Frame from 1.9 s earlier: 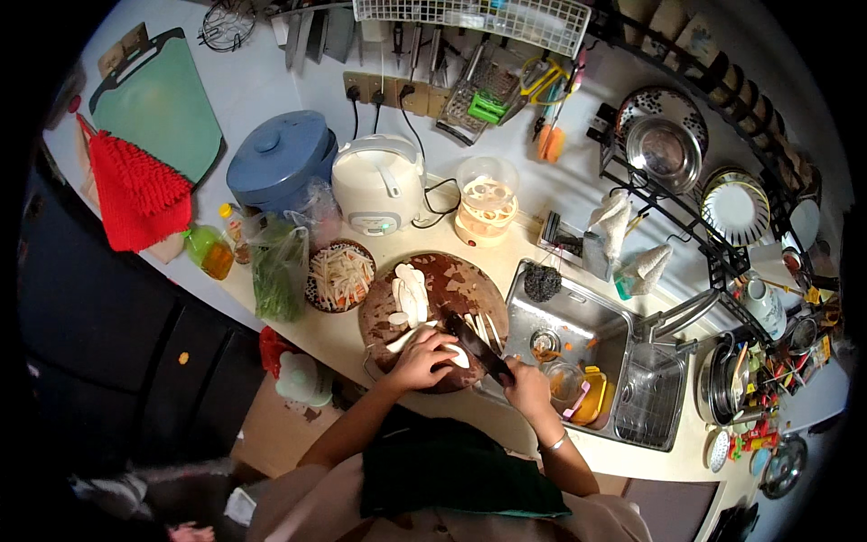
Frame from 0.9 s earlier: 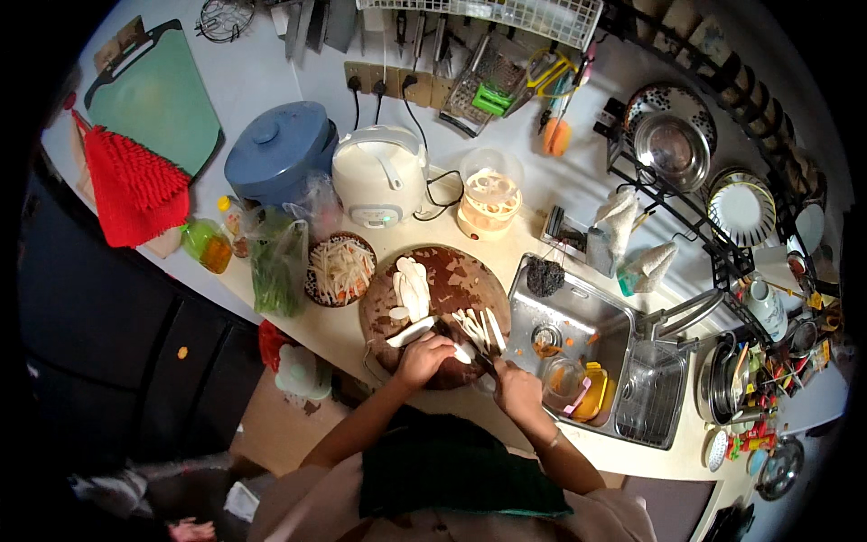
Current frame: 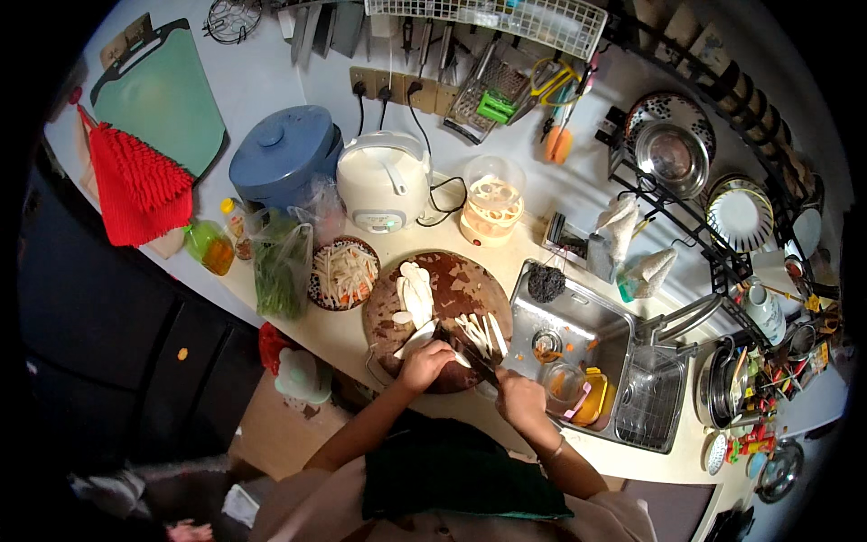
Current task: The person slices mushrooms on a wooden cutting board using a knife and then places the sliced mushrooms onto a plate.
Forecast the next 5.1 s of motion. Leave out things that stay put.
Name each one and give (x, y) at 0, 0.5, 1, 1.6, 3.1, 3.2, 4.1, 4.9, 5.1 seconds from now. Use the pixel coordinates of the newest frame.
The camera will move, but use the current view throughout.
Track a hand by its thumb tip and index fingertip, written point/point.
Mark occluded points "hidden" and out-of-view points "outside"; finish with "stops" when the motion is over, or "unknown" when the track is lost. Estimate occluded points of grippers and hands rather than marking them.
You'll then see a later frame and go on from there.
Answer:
black cleaver: (475, 359) (473, 358) (478, 360) (492, 345) (471, 356) (470, 352) (494, 352) (469, 377) (488, 359)
long white mushroom slice: (415, 339) (415, 339) (420, 336) (462, 356) (456, 356) (456, 356) (472, 352) hidden hidden
left hand: (451, 359)/(452, 357) (450, 358)/(452, 356) (431, 347)/(415, 331) (456, 357)/(464, 347) (448, 358)/(446, 355) (448, 358)/(446, 355) (461, 350)/(461, 344) (430, 316)/(404, 281) (419, 311)/(400, 286)
right hand: (501, 393)/(500, 374) (502, 391)/(501, 377) (502, 387)/(506, 375) (512, 375)/(516, 365) (496, 385)/(498, 373) (496, 383)/(497, 371) (515, 368)/(517, 361) (504, 400)/(506, 393) (511, 385)/(514, 376)

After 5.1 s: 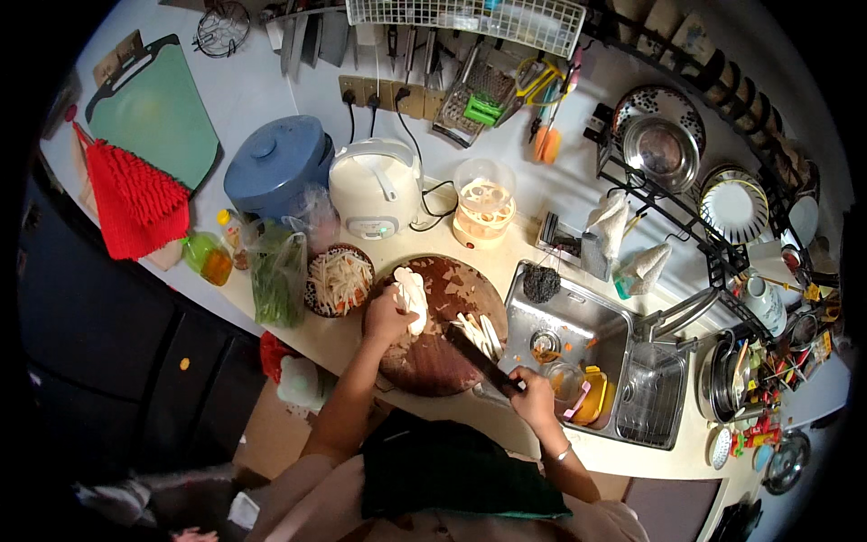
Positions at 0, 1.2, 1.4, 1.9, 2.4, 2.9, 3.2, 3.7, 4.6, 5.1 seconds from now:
black cleaver: (485, 362) (478, 362) (467, 353) (459, 353) (461, 355) (467, 348) (462, 369) (476, 345) (468, 368) (459, 362)
white mushroom slice: (400, 298) (463, 363) (464, 364) (457, 360) (452, 362) (447, 361) hidden hidden hidden hidden
small white mushroom slice: (397, 322) (397, 322) (397, 322) (397, 322) (397, 322) (397, 322) (398, 320) (449, 366) stops
left hand: (416, 316)/(397, 292) (458, 369)/(459, 361) (451, 367)/(456, 361) (446, 367)/(448, 364) (448, 368)/(446, 366) (427, 349)/(428, 348) (392, 324)/(395, 313) (449, 357)/(452, 352) (449, 367)/(446, 363) (446, 366)/(445, 365)
right hand: (509, 387)/(511, 378) (508, 389)/(504, 375) (494, 379)/(493, 366) (491, 380)/(489, 369) (491, 383)/(492, 374) (491, 378)/(494, 370) (489, 391)/(492, 382) (498, 374)/(502, 363) (488, 393)/(489, 380) (487, 393)/(488, 381)

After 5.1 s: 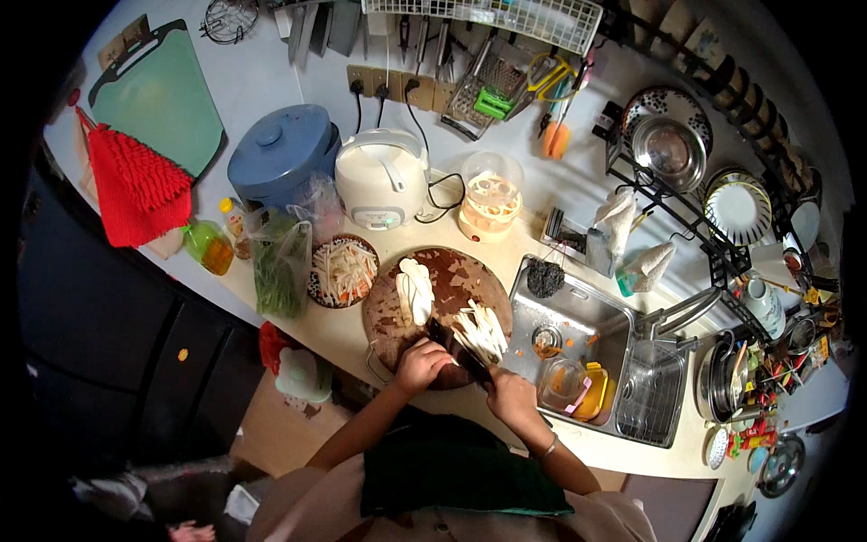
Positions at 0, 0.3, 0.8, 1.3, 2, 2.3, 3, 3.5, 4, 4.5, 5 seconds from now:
black cleaver: (463, 355) (473, 343) (467, 361) (485, 338) (469, 351) (470, 353) (466, 354) (463, 353) (474, 349) (474, 341) (470, 357)
white mushroom slice: hidden hidden (411, 270) (458, 357) (465, 362) (464, 364) (459, 360) (453, 360) (451, 358) hidden hidden
oval white mushroom slice: hidden hidden hidden hidden hidden hidden hidden hidden hidden (406, 295) (432, 356)
left hand: (450, 359)/(449, 358) (444, 352)/(444, 351) (418, 288)/(415, 281) (443, 346)/(441, 337) (459, 367)/(460, 358) (453, 365)/(454, 360) (454, 363)/(451, 357) (448, 360)/(446, 356) (427, 331)/(424, 322) (405, 305)/(402, 296) (423, 339)/(426, 338)
right hand: (490, 387)/(491, 375) (495, 374)/(498, 362) (494, 386)/(495, 372) (506, 366)/(511, 355) (496, 378)/(497, 369) (498, 383)/(499, 370) (492, 384)/(493, 371) (490, 386)/(493, 377) (495, 379)/(499, 369) (502, 369)/(505, 359) (491, 383)/(496, 372)

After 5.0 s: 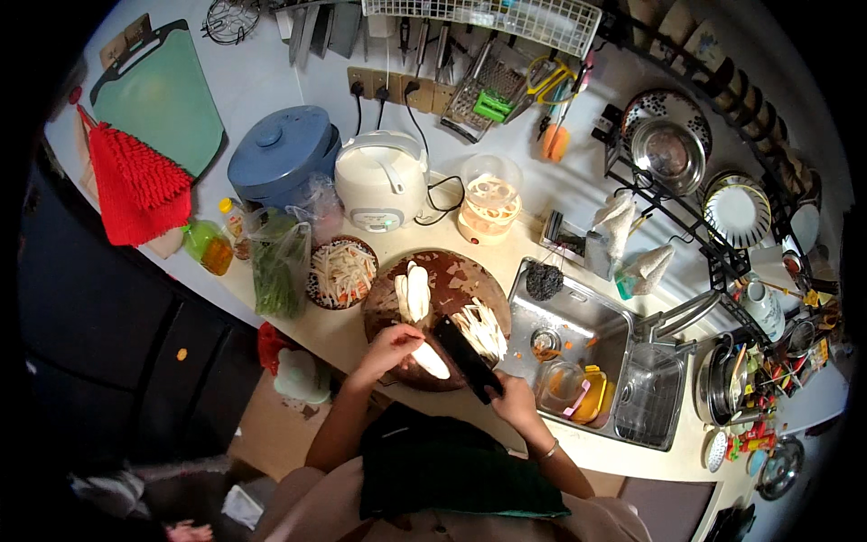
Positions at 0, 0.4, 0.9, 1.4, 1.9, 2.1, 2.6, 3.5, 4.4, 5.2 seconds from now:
black cleaver: (467, 359) (477, 341) (467, 350) (468, 351) (465, 352) (461, 345) (454, 343) (469, 361) (527, 337) (485, 338)
oval white mushroom slice: (429, 358) (455, 349) (455, 350) (453, 350) (449, 349) (449, 349) (444, 350) hidden hidden hidden
left hand: (421, 341)/(424, 339) (452, 361)/(448, 343) (449, 358)/(449, 347) (447, 357)/(446, 350) (442, 352)/(438, 347) (441, 351)/(438, 347) (439, 348)/(436, 346) (435, 326)/(425, 299) (485, 339)/(483, 319) (495, 356)/(467, 316)
right hand: (489, 385)/(494, 374) (500, 372)/(506, 365) (495, 381)/(494, 371) (493, 382)/(494, 372) (491, 385)/(493, 374) (487, 377)/(488, 365) (480, 380)/(485, 361) (504, 383)/(503, 376) (532, 362)/(536, 358) (488, 372)/(491, 366)

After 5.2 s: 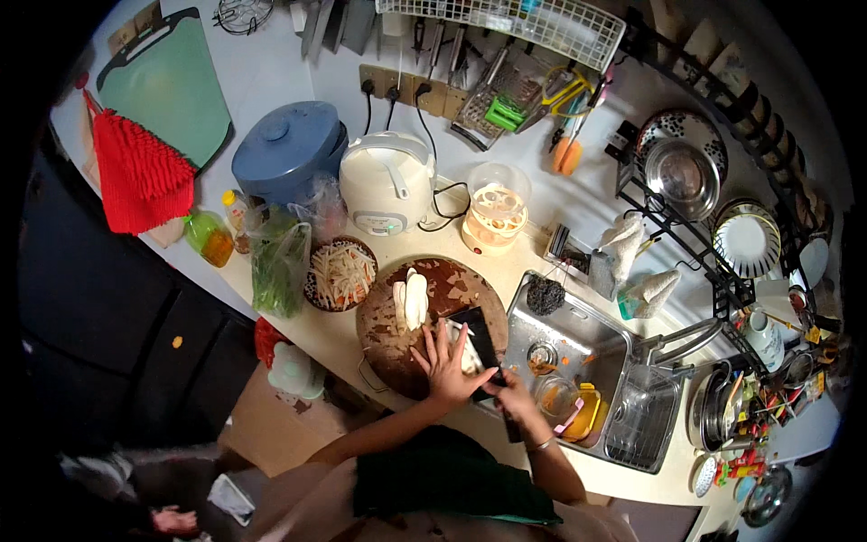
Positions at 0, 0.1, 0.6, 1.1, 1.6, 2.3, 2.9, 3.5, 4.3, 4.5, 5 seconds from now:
black cleaver: (482, 350) (471, 352) (421, 302) (382, 285) (457, 317) (475, 336) (481, 335) (479, 337) (487, 341) stops
bunch of mushroom strips: (463, 352) (453, 351) (366, 287) (317, 251) (328, 236) stops
left hand: (491, 370)/(466, 327) (488, 365)/(471, 330) (414, 297)/(411, 278) (358, 271)/(355, 257) (363, 264)/(357, 250) (382, 268)/(395, 259) (394, 269)/(398, 266) (391, 264)/(391, 258) (356, 260)/(359, 259) (384, 261)/(384, 259) (389, 256)/(390, 259)
right hand: (483, 384)/(486, 379) (470, 389)/(474, 383) (421, 340)/(423, 334) (388, 308)/(389, 301) (465, 347)/(465, 338) (482, 363)/(483, 355) (484, 363)/(489, 356) stops

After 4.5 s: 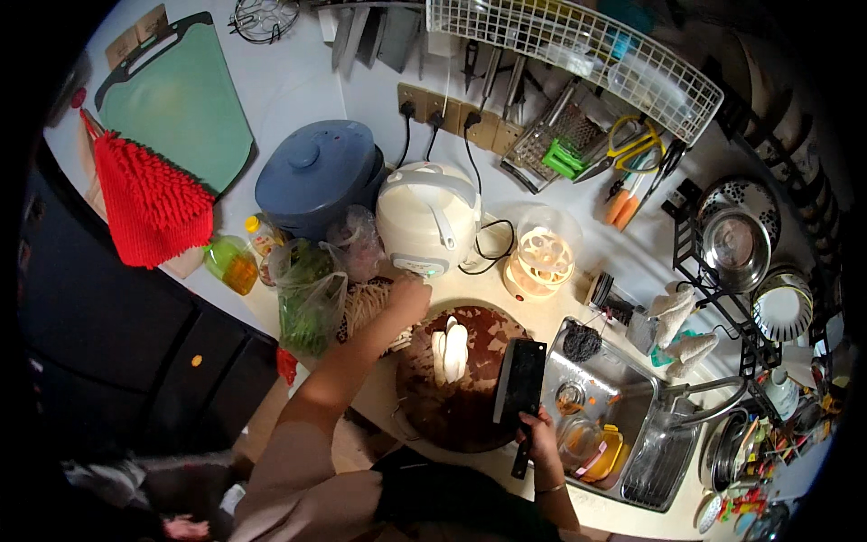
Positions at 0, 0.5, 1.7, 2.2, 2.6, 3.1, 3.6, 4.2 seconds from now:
left hand: (420, 300)/(419, 297) (424, 291)/(424, 294) (425, 313)/(432, 304) (424, 312)/(432, 305) (424, 313)/(434, 306) (386, 296)/(390, 286) (422, 316)/(421, 305) (385, 294)/(384, 288)

